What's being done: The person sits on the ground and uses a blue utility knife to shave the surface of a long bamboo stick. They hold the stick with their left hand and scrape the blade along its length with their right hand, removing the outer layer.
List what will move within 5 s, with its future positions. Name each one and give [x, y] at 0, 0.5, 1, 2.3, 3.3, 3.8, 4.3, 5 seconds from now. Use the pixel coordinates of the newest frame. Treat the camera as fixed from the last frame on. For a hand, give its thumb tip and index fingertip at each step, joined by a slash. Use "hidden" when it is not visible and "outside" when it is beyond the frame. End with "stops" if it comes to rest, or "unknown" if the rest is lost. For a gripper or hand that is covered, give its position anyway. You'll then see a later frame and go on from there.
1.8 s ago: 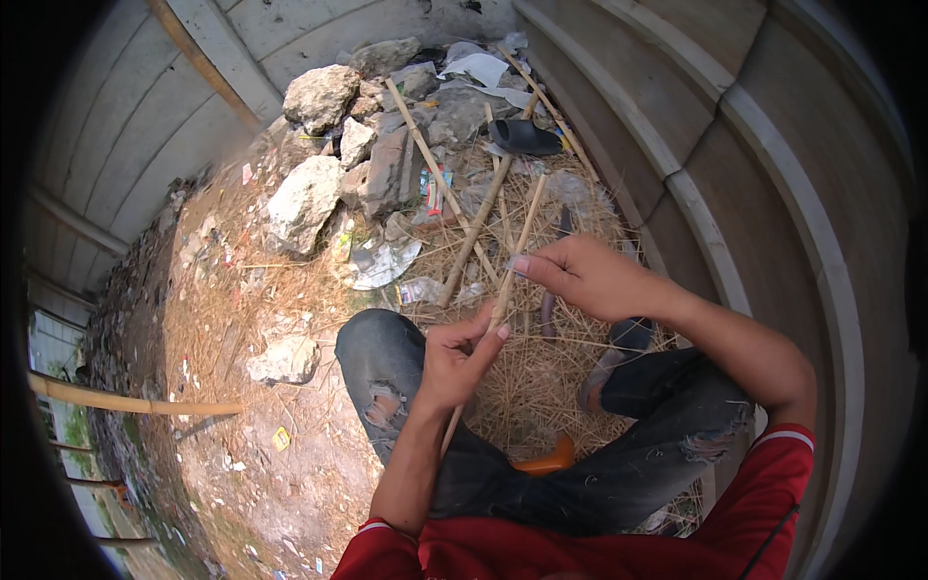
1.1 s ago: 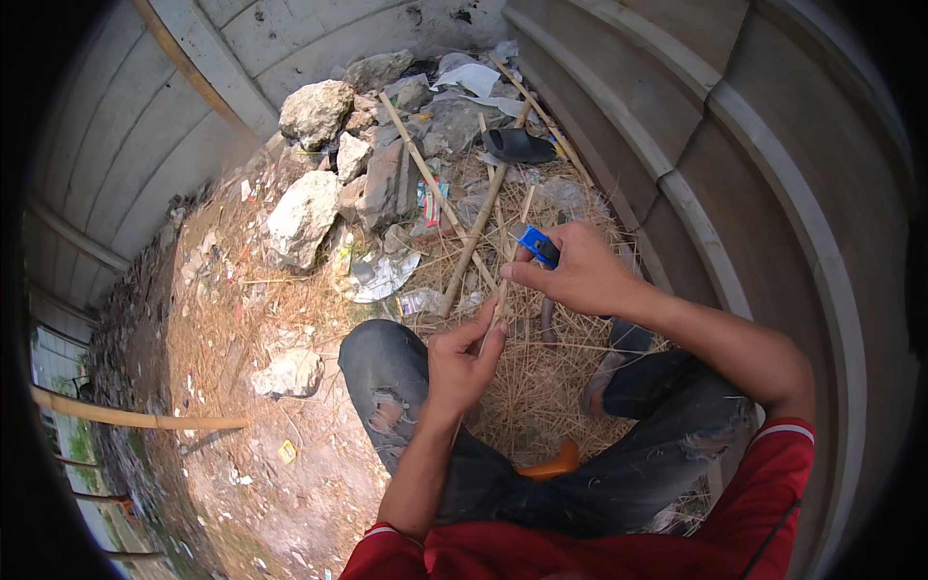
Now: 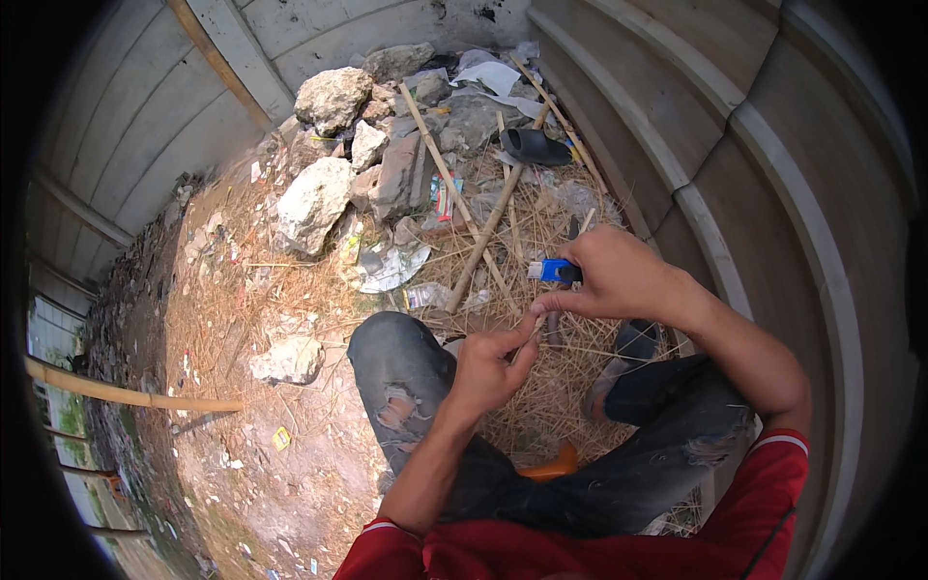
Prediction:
long thin bamboo stick: [523, 333] [547, 345] [529, 328] [519, 322] [506, 314] [509, 317] [503, 312] [490, 306]
blue utility knife: [566, 271] [570, 299] [575, 298] [574, 262] [545, 271] [572, 292] [576, 284] [573, 266]
left hand: [532, 341]/[536, 312] [549, 352]/[552, 326] [528, 342]/[530, 320] [525, 331]/[522, 292] [514, 316]/[518, 283] [516, 324]/[522, 289] [509, 320]/[513, 283] [495, 315]/[499, 280]
right hand: [554, 303]/[580, 280] [576, 326]/[589, 296] [567, 326]/[587, 306] [547, 290]/[574, 292] [539, 277]/[545, 277] [538, 274]/[569, 304] [544, 265]/[560, 293] [556, 252]/[534, 255]

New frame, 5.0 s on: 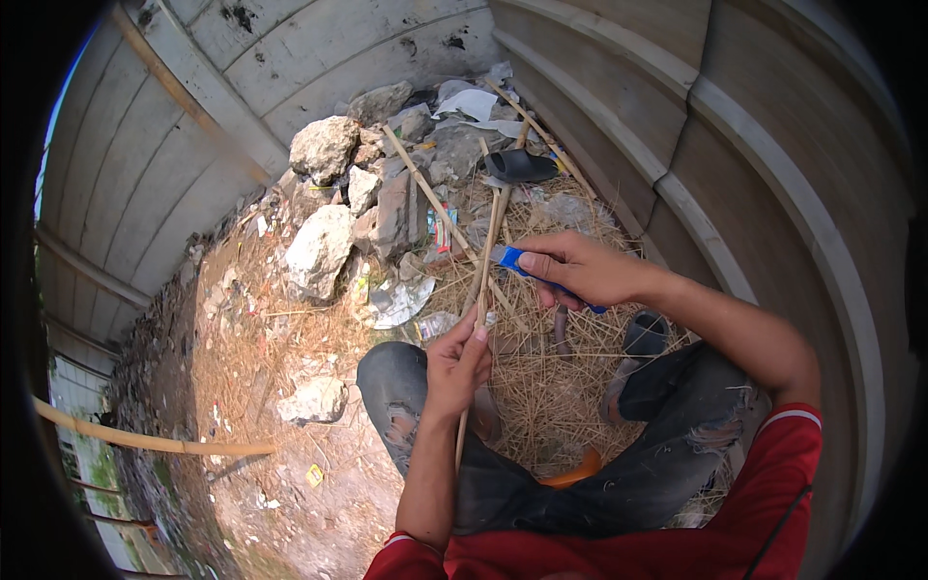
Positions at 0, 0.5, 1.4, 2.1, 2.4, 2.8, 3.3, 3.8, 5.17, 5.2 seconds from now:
blue utility knife: [545, 275] [541, 267] [548, 266] [552, 267] [544, 270] [540, 270] [532, 276] [528, 285] [531, 240] [533, 239]
right hand: [524, 265]/[509, 272] [533, 270]/[505, 261] [526, 255]/[557, 285] [534, 258]/[531, 273] [539, 269]/[506, 252] [539, 275]/[504, 259] [531, 287]/[499, 263] [520, 300]/[526, 285] [533, 241]/[529, 262] [535, 240]/[530, 261]

